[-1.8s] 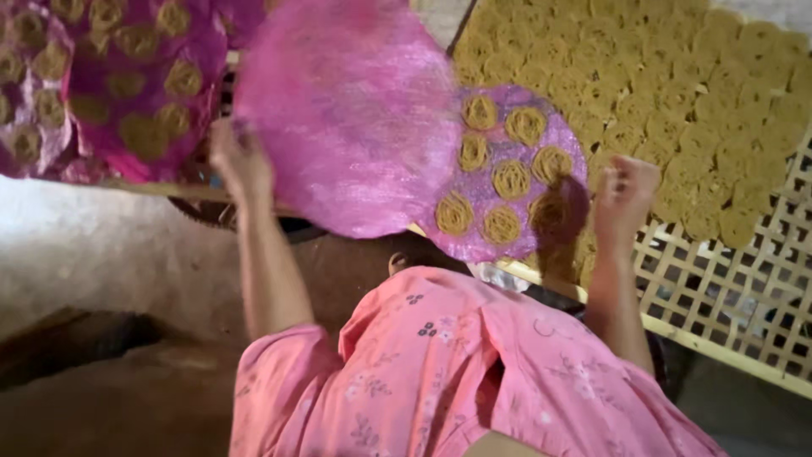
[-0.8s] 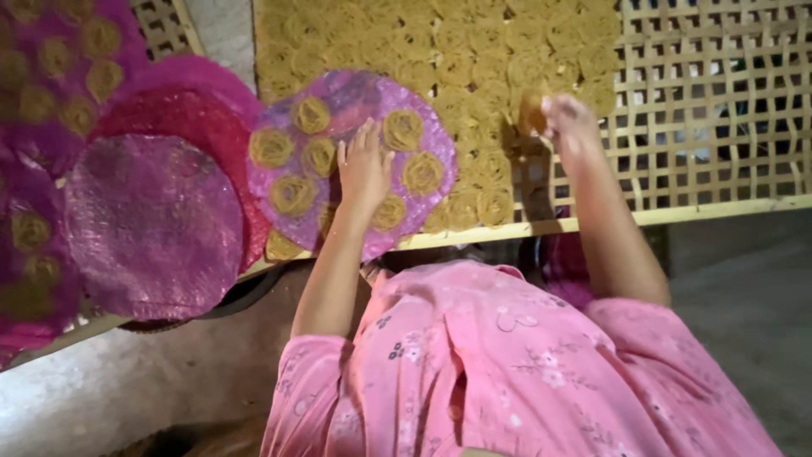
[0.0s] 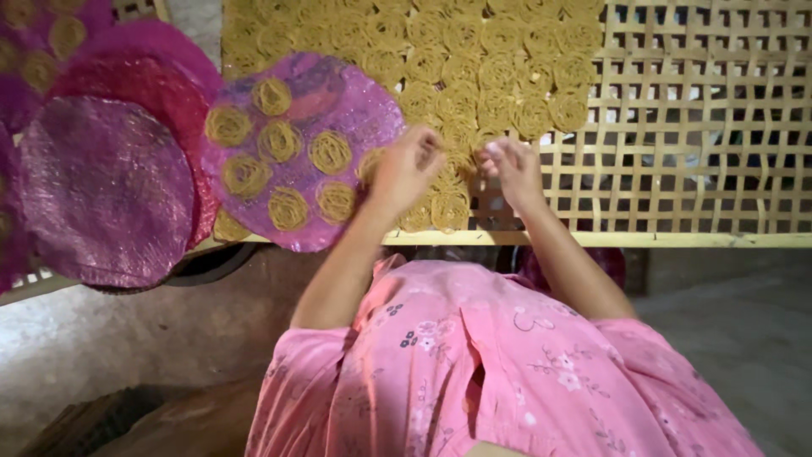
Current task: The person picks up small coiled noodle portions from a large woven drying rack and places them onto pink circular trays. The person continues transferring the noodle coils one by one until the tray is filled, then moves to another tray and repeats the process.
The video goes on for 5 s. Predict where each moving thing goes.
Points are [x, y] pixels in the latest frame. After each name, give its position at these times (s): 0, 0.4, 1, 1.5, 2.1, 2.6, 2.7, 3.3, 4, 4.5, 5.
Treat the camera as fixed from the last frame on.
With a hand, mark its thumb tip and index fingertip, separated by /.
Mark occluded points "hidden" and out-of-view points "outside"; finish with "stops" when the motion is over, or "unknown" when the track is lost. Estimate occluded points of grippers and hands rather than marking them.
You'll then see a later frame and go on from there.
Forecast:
yellow noodle coil: [438, 150] [495, 184] [489, 165] [489, 165] [489, 165] [489, 165] [489, 165] hidden hidden hidden hidden
yellow noodle coil: [373, 166] [387, 163] [453, 208] [485, 206] [482, 197] [480, 189] stops
yellow noodle coil: [330, 152] [330, 152] [330, 152] [321, 137] [437, 177] [519, 124] [520, 123] [519, 118] hidden hidden hidden
yellow noodle coil: [272, 95] [272, 95] [272, 95] [272, 95] [272, 95] [273, 80] [273, 82] [487, 144] [510, 142] [518, 150] [524, 157]
yellow noodle coil: [336, 202] [336, 202] [336, 202] [336, 202] [336, 202] [336, 202] [336, 202] [336, 202] [337, 172] [507, 174] [522, 190]
yellow noodle coil: [288, 208] [288, 208] [288, 208] [288, 208] [288, 208] [288, 208] [288, 208] [288, 208] [288, 208] [288, 208] [284, 183]
left hand: [443, 159]/[437, 146] [387, 168]/[376, 141] [417, 183]/[413, 160] [328, 143]/[319, 111] [426, 183]/[424, 159] [272, 86]/[247, 75] [268, 83]/[246, 77] [400, 172]/[392, 143] [343, 173]/[341, 152] [422, 186]/[419, 148] [311, 194]/[307, 166]
right hand: [494, 146]/[489, 142] [498, 180]/[498, 165] [473, 187]/[460, 184] [498, 197]/[497, 187] [472, 167]/[460, 166] [522, 133]/[535, 114] [521, 133]/[537, 110] [509, 145]/[506, 134] [504, 152]/[516, 130] [527, 161]/[533, 141] [524, 193]/[537, 169]

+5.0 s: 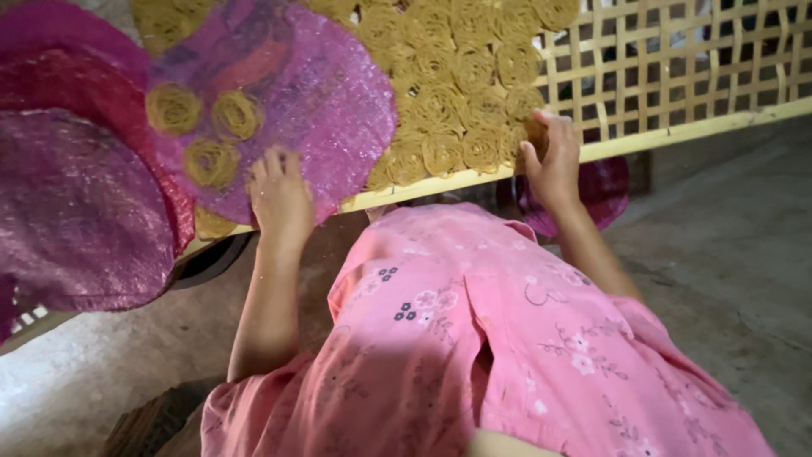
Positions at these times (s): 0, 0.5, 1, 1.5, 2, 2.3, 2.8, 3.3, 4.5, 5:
yellow noodle coil: [525, 140] [496, 151] [510, 139] [524, 127] [524, 127] [524, 127] [524, 127] [524, 127] hidden hidden
yellow noodle coil: [269, 171] [286, 192] [499, 109] [553, 49] [559, 36] [559, 36] [559, 36] [559, 36] hidden hidden
yellow noodle coil: [237, 114] [237, 114] [237, 114] [257, 111] [467, 112] [557, 79] [716, 7] [550, 89] [549, 89] hidden
yellow noodle coil: [211, 163] [211, 163] [211, 163] [291, 151] [389, 136] [400, 119] [428, 117] [434, 125] [561, 128] [635, 108]
yellow noodle coil: [173, 108] [173, 108] [173, 108] [173, 108] [173, 108] [173, 108] [173, 108] [173, 108] [218, 101] [458, 86]
left hand: [301, 179]/[291, 151] [287, 182]/[270, 172] [347, 112]/[327, 83] [253, 109]/[238, 101] [456, 135]/[451, 117] [419, 138]/[413, 101] [431, 130]/[429, 113] [426, 129]/[423, 118] [231, 111]/[201, 90] [444, 117]/[436, 94]
right hand: [527, 143]/[538, 114] [499, 149]/[504, 129] [514, 97]/[511, 84] [556, 57]/[571, 29] [478, 108]/[463, 102] [557, 80]/[562, 60] [705, 19]/outside [558, 90]/[566, 62] [569, 126]/[586, 97] [486, 90]/[459, 97]

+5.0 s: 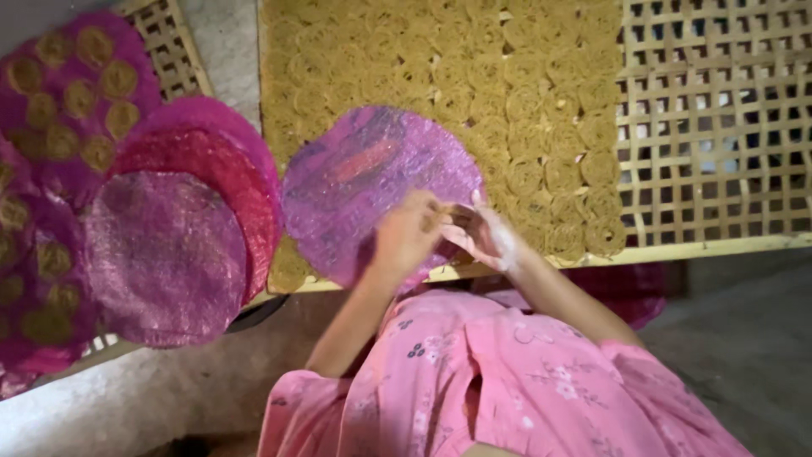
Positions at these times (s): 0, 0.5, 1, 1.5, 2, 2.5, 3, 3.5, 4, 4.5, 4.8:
purple round sheet with printed markings: [381, 197] [381, 197] [296, 222] [320, 236] [205, 275] [219, 252] [308, 190] [393, 191] stops
stack of red and magenta round sheets: [213, 155] [213, 155] [213, 155] [213, 155] [213, 155] [213, 155] [208, 296] [249, 255] stops
bright pink round sheets, layered pair: hidden hidden hidden hidden outside outside outside [45, 342] outside [67, 305] [35, 321]
yellow noodle coil: [444, 218] [593, 22] outside hidden hidden hidden hidden hidden hidden hidden hidden
left hand: [436, 227]/[430, 206] [316, 241]/[271, 223] [264, 307]/[208, 310] [258, 280]/[249, 271] [149, 305]/[140, 300] [161, 306]/[133, 311] [100, 370]/[79, 377] [114, 343]/[88, 342] [89, 356]/[99, 346] [108, 349]/[89, 341] [58, 357]/[43, 339]
right hand: [474, 206]/[451, 207] [585, 29]/[593, 9] [566, 5]/outside [483, 87]/[483, 67] [320, 188]/[313, 158] [253, 189]/[240, 149] [226, 206]/[208, 180] [64, 274]/[52, 267] [116, 369]/[109, 357] [208, 245]/[225, 223] [187, 252]/[210, 234]

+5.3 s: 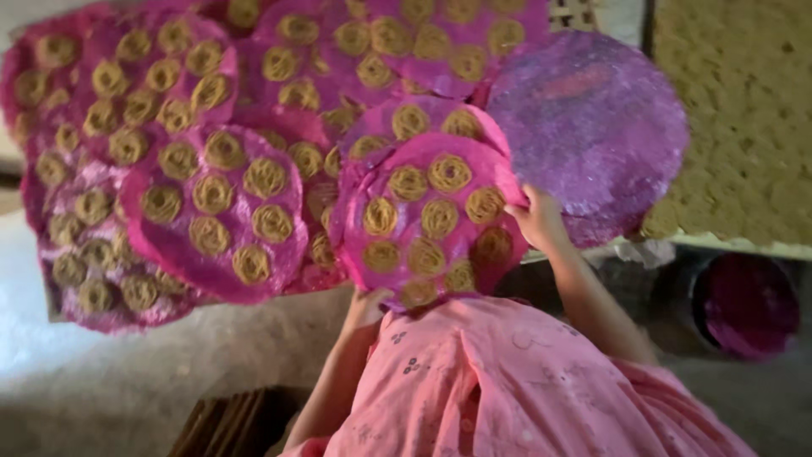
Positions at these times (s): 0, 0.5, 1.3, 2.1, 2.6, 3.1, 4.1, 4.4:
bright pink round sheets, layered pair: [431, 218] [441, 231] [447, 151] [420, 187] [658, 187] outside outside outside
left hand: [389, 289]/[380, 264] [398, 282]/[376, 261] [349, 180]/[326, 146] [346, 215]/[340, 200] [499, 146]/[498, 130] [746, 28]/[743, 1] outside outside
right hand: [504, 201]/[520, 179] [513, 208]/[530, 188] [573, 127]/[576, 100] [489, 153]/[485, 135] outside outside outside outside

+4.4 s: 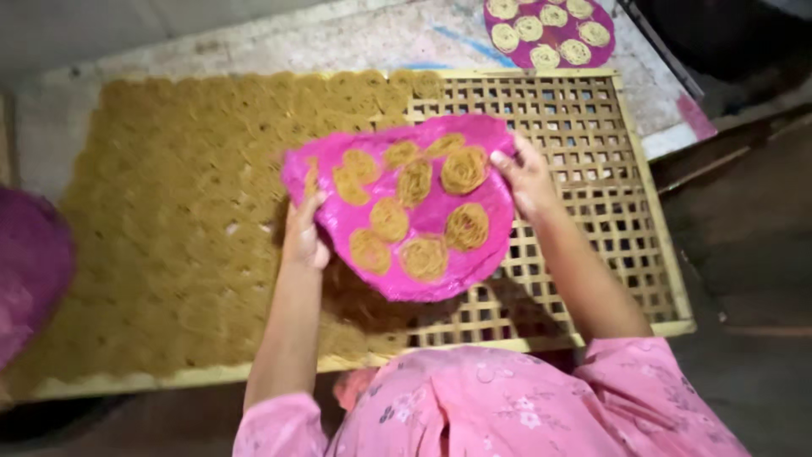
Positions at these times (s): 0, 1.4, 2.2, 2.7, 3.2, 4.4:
bright pink round sheets, layered pair: [409, 206] [473, 231] stops
yellow noodle coil: [444, 145] [480, 105] [445, 75] stops
yellow noodle coil: [400, 154] [483, 180] [479, 98] [475, 82] [471, 74] [471, 74]
yellow noodle coil: [360, 166] [360, 166] [360, 166] [456, 187] [497, 148] [514, 66]
yellow noodle coil: [414, 182] [414, 182] [414, 182] [414, 182] [414, 182] [521, 105]
left hand: [323, 194]/[315, 165] [484, 180]/[476, 167] [443, 100]/[445, 87] [438, 190]/[440, 173] [474, 153]/[474, 150] [504, 116]/[507, 110]
right hand: [493, 153]/[493, 131] [492, 104]/[494, 91] [474, 96]/[470, 92] [476, 81]/[483, 64] [487, 159]/[477, 160] [516, 115]/[515, 106]

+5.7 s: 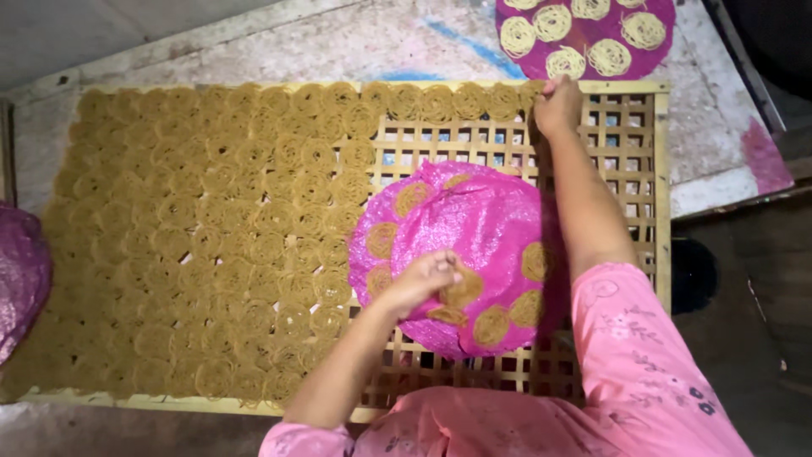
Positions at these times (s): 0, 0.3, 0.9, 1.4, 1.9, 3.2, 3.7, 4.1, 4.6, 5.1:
bright pink round sheets, layered pair: [463, 256] [463, 256] [463, 256] [463, 256] [463, 256] [463, 254] [444, 242] [445, 236] [448, 245] [443, 247]
yellow noodle coil: [535, 99] [541, 100] [551, 111] stops
yellow noodle coil: [459, 287] [450, 233] [457, 170] [510, 193] [561, 97] [553, 93] stops
yellow noodle coil: [447, 315] [445, 279] [441, 207] [438, 145] [411, 166] [592, 102] [585, 93] stops
yellow noodle coil: [537, 261] [537, 261] [537, 261] [537, 261] [537, 261] [537, 261] [511, 241] [565, 184] [623, 94] [625, 120]
yellow noodle coil: [409, 276] [409, 276] [409, 276] [409, 276] [409, 276] [409, 276] [409, 276] [409, 276] [409, 276] [420, 207]
left hand: [460, 276]/[462, 274] [441, 224]/[443, 210] [449, 162]/[450, 148] [416, 143]/[415, 134] [408, 163]/[405, 154] [439, 252]/[426, 233] [426, 291]/[414, 252] [419, 295]/[406, 268] [371, 236]/[390, 242] [393, 238]/[402, 219]
right hand: [543, 96]/[550, 89] [544, 82]/[547, 69] [536, 126]/[533, 113] [515, 186]/[505, 175] [570, 117]/[560, 94] [576, 117]/[581, 102] [504, 259]/[503, 239] [581, 169]/[572, 163] [623, 97]/[631, 76] [433, 218]/[434, 194]

